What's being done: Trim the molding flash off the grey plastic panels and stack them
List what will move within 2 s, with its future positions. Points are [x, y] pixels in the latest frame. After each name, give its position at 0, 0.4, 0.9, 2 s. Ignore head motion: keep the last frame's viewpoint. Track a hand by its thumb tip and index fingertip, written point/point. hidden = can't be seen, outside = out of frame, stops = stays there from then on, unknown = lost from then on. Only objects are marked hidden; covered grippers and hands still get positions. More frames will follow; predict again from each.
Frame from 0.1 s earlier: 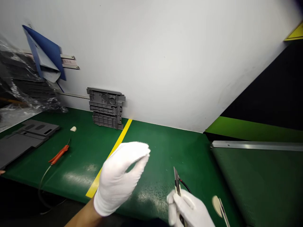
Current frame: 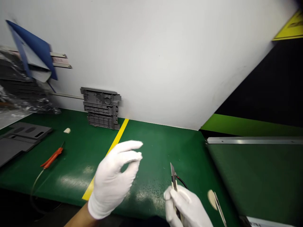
utility knife: hidden [170, 181] [163, 175] hidden
left hand: [138, 159]/[141, 159] [137, 161]/[139, 165] [153, 173]/[155, 175] [117, 166]/[118, 168]

